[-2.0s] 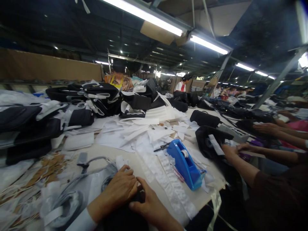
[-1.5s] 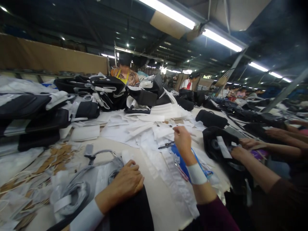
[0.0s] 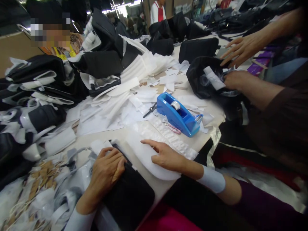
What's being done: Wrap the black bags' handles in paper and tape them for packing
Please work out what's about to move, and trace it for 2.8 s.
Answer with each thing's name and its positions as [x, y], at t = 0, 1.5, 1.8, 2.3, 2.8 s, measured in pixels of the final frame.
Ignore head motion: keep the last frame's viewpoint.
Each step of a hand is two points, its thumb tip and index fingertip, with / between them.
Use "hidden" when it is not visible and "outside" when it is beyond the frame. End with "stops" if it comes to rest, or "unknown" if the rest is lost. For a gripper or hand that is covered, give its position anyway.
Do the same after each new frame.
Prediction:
white foam sheet: [148, 157] [145, 171] [144, 173] [135, 165] hidden
left hand: [123, 160]/[127, 164] [126, 158]/[131, 161] [126, 159]/[130, 163] [125, 161]/[131, 164] [127, 159]/[134, 160]
right hand: [155, 158]/[140, 141] [153, 173]/[134, 160] [157, 176]/[146, 179] [139, 174]/[141, 170] [136, 175]/[134, 175]

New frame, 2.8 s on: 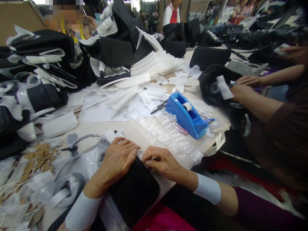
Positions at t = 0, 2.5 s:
black bag with wrapped handles and a white band: [123, 189] outside
left hand: [137, 151]/[142, 153] outside/[69, 222]
right hand: [146, 167]/[143, 167] [75, 149]/[82, 146]

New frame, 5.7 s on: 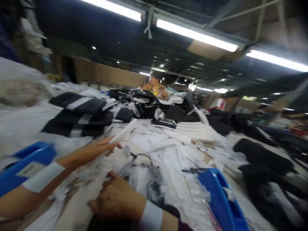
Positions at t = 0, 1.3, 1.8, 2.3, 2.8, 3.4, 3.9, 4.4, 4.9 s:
white foam sheet: [123, 134] outside outside outside outside [86, 226] outside hidden hidden
left hand: [120, 144]/[122, 146] outside/[105, 197] outside/[107, 201] outside/[109, 202] outside outside outside outside outside/[102, 211]

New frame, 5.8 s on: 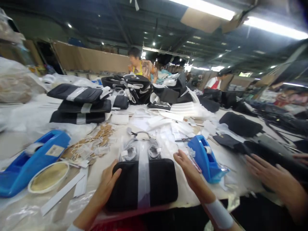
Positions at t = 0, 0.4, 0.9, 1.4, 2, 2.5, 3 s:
black bag with wrapped handles and a white band: [143, 178] [143, 178] [143, 177] [142, 171] [77, 82] [73, 91] [69, 85]
left hand: [119, 169]/[116, 162] [120, 170]/[121, 167] [122, 166]/[127, 166] [121, 161]/[119, 161] [55, 65]/[57, 71] unknown
right hand: [174, 151]/[177, 148] [164, 168]/[159, 168] [160, 163]/[157, 168] [161, 159]/[156, 160] [98, 77]/[98, 79] [87, 82]/[92, 86] [103, 135]/[109, 124]

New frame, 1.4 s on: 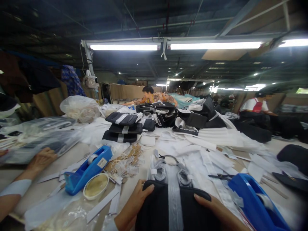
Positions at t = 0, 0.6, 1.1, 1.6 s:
black bag with wrapped handles and a white band: [173, 204] [128, 112] [122, 117] [122, 113]
left hand: [153, 184]/[150, 184] [119, 103]/[119, 106] unknown
right hand: [195, 194]/[189, 194] [141, 108]/[140, 109] [131, 111]/[133, 113] [138, 154]/[142, 144]

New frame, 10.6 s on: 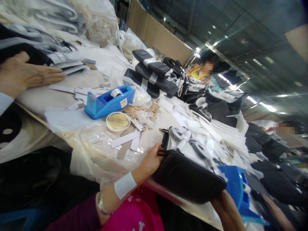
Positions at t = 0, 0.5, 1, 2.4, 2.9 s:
black bag with wrapped handles and white padding: [190, 170] [185, 165] [188, 165] [182, 164] [178, 162]
left hand: [165, 158]/[165, 144] [172, 155]/[168, 140] unknown
right hand: [212, 179]/[210, 174] [212, 173]/[207, 173] [224, 175]/[215, 168] [204, 152]/[201, 147] [201, 147]/[201, 148]

